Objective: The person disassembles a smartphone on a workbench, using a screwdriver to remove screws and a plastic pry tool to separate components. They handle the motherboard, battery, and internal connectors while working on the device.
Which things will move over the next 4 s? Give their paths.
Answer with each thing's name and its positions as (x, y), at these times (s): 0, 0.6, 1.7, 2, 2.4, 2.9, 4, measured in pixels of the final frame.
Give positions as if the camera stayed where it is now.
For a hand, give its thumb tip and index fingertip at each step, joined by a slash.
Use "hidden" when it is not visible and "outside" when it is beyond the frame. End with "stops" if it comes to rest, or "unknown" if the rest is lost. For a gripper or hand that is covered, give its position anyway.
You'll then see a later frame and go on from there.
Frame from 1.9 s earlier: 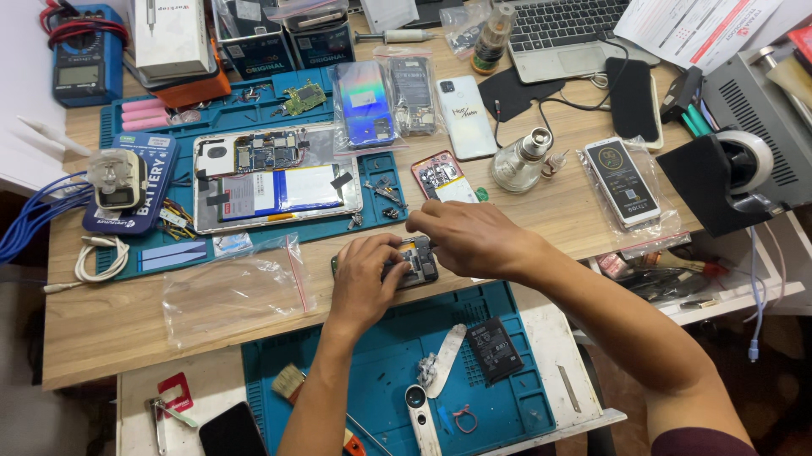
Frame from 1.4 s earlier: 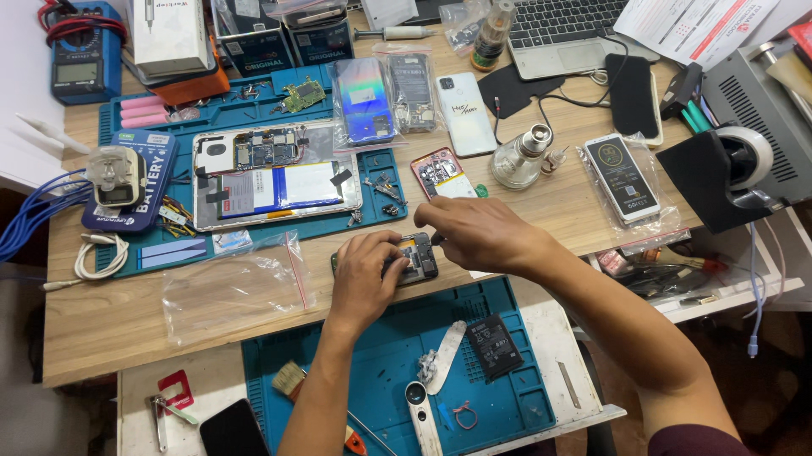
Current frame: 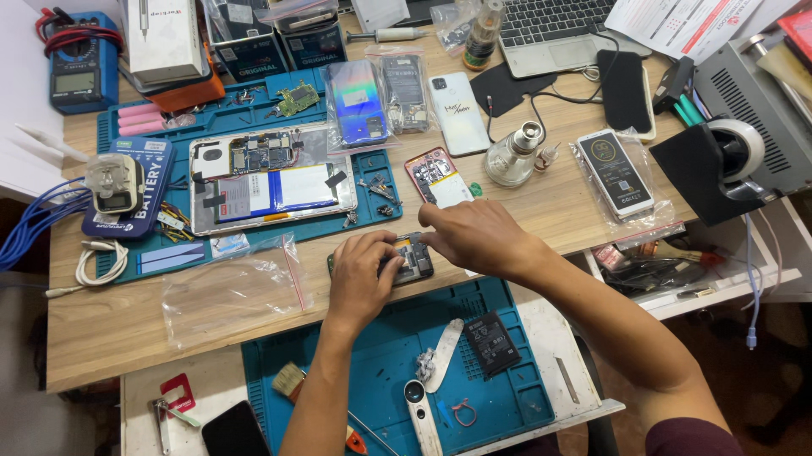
left hand: (402, 258)/(396, 263) (400, 256)/(397, 261) (410, 244)/(410, 248) (410, 244)/(409, 248) (411, 247)/(409, 250) (411, 247)/(409, 249) (416, 252)/(411, 253)
right hand: (437, 232)/(417, 210) (437, 240)/(420, 220) (434, 245)/(418, 225) (432, 241)/(417, 218) (440, 242)/(415, 224) (438, 239)/(429, 227) (433, 236)/(435, 232)

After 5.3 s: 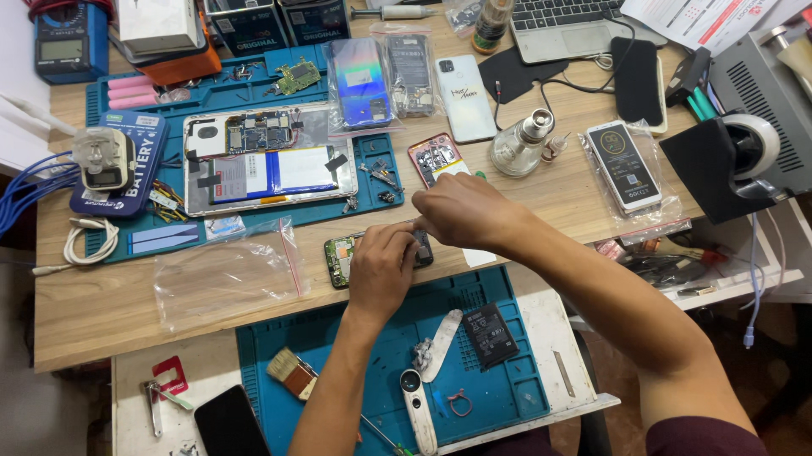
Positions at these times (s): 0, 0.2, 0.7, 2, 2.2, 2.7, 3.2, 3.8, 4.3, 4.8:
small grey precision screwdriver: (422, 223) (418, 226) (420, 223) (419, 222) (420, 224) (425, 222) (476, 196) (500, 179) (512, 170) (514, 176)
left hand: (417, 241)/(413, 243) (417, 241)/(413, 243) (417, 240)/(413, 242) (417, 241)/(413, 244) (419, 240)/(414, 243) (420, 238)/(415, 241) (425, 201)/(429, 208) (449, 186)/(453, 187) (436, 152)/(429, 158) (420, 155)/(424, 150)
right hand: (422, 222)/(434, 216) (421, 223)/(423, 222) (423, 219)/(431, 221) (424, 213)/(418, 196) (422, 224)/(413, 199) (435, 222)/(416, 211) (478, 202)/(477, 188) (500, 183)/(500, 170) (512, 177)/(517, 166) (512, 182)/(514, 169)

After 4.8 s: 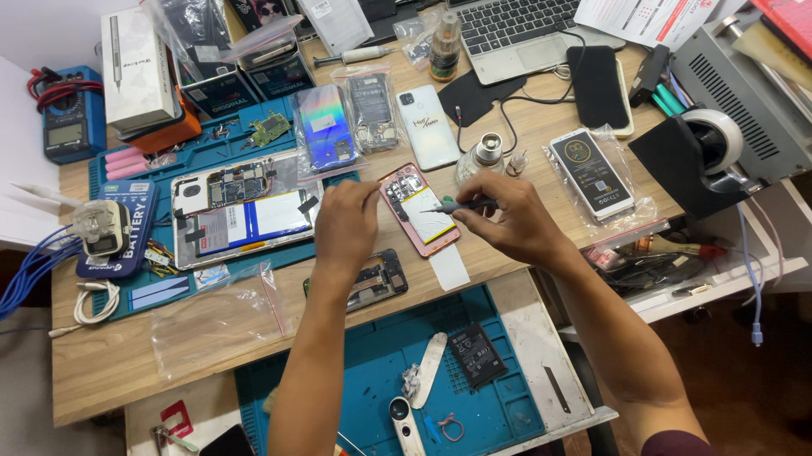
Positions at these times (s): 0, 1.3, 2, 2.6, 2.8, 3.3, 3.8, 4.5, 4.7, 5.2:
small grey precision screwdriver: (457, 206) (391, 257) (383, 259) (383, 258) (381, 259) (384, 259) (388, 254) (394, 256) stops
left hand: (374, 193)/(379, 187) (386, 308)/(368, 275) (386, 307)/(369, 276) (386, 307)/(369, 276) (387, 307)/(368, 277) (387, 307)/(369, 276) (386, 307)/(369, 277) (385, 309)/(360, 253) (400, 297)/(370, 246) (381, 280)/(367, 252)
right hand: (456, 212)/(455, 200) (398, 256)/(394, 255) (382, 256)/(394, 243) (387, 254)/(392, 249) (383, 258)/(385, 240) (387, 259)/(379, 240) (384, 260)/(372, 232) (400, 260)/(378, 239) stops

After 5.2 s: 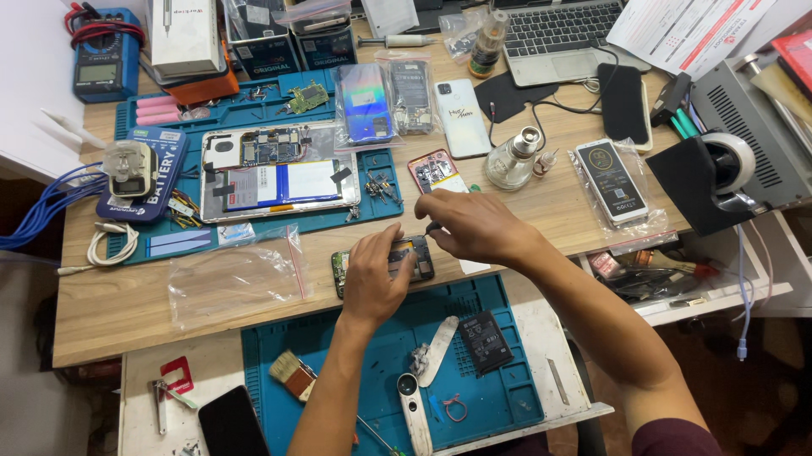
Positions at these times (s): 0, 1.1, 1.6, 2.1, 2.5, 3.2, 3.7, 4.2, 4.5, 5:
small grey precision screwdriver: (433, 228) (425, 233) (426, 230) (420, 235) (413, 233) (412, 231) (410, 232) (410, 235) (411, 232) (415, 230)
left hand: (412, 253)/(400, 225) (411, 251)/(407, 246) stops
right hand: (435, 230)/(421, 215) (423, 240)/(423, 231) (427, 232)/(428, 226) (421, 235)/(418, 228) (412, 231)/(408, 226) (410, 229)/(420, 224) (407, 234)/(411, 218) (410, 234)/(401, 219) (408, 233)/(407, 211) (411, 237)/(405, 213)

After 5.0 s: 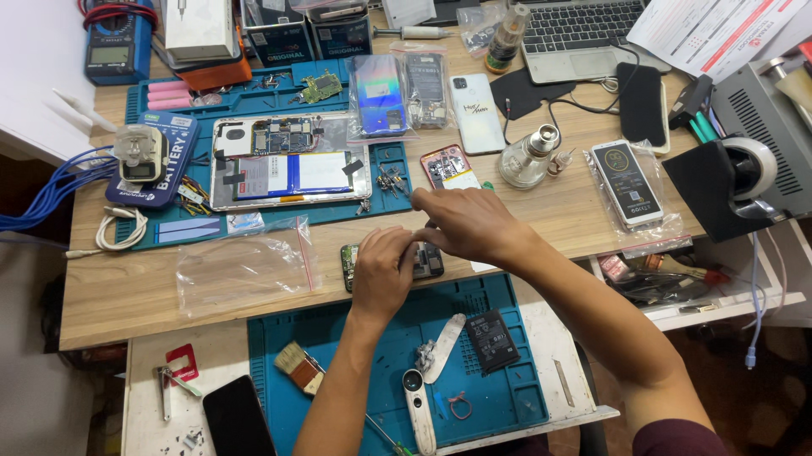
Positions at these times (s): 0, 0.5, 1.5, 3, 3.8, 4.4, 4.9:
right hand: (425, 232)/(419, 208) (440, 229)/(431, 220) (443, 234)/(445, 233) (430, 236)/(421, 233) (429, 241)/(417, 218) (434, 230)/(423, 218) (429, 231)/(420, 217)

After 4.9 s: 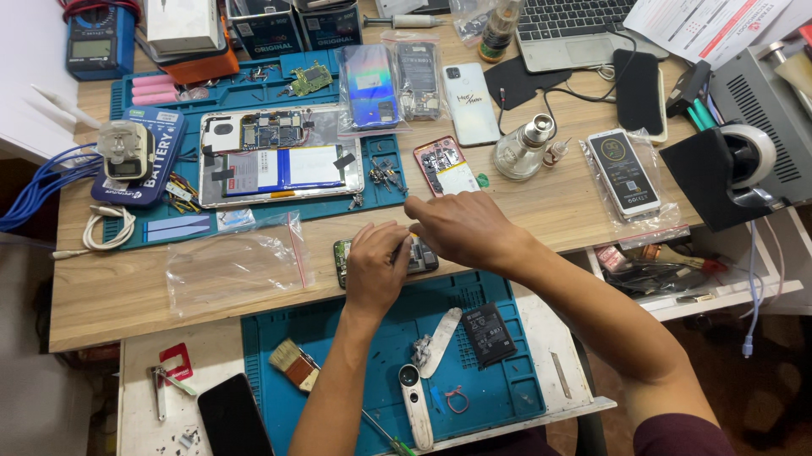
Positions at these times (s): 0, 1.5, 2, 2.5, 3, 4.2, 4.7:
small grey precision screwdriver: (419, 225) (439, 226) (449, 228) (444, 227) (458, 214) (530, 212) (443, 221)
left hand: (410, 236)/(413, 233) (412, 239)/(413, 234) (411, 235)/(414, 231) (413, 235)/(414, 230) (415, 224)/(420, 219) (436, 159)/(437, 155) (406, 261)/(402, 243)
right hand: (422, 225)/(413, 211) (443, 228)/(433, 219) (444, 235)/(446, 226) (443, 231)/(446, 225) (455, 217)/(453, 208) (522, 214)/(527, 205) (444, 225)/(452, 228)

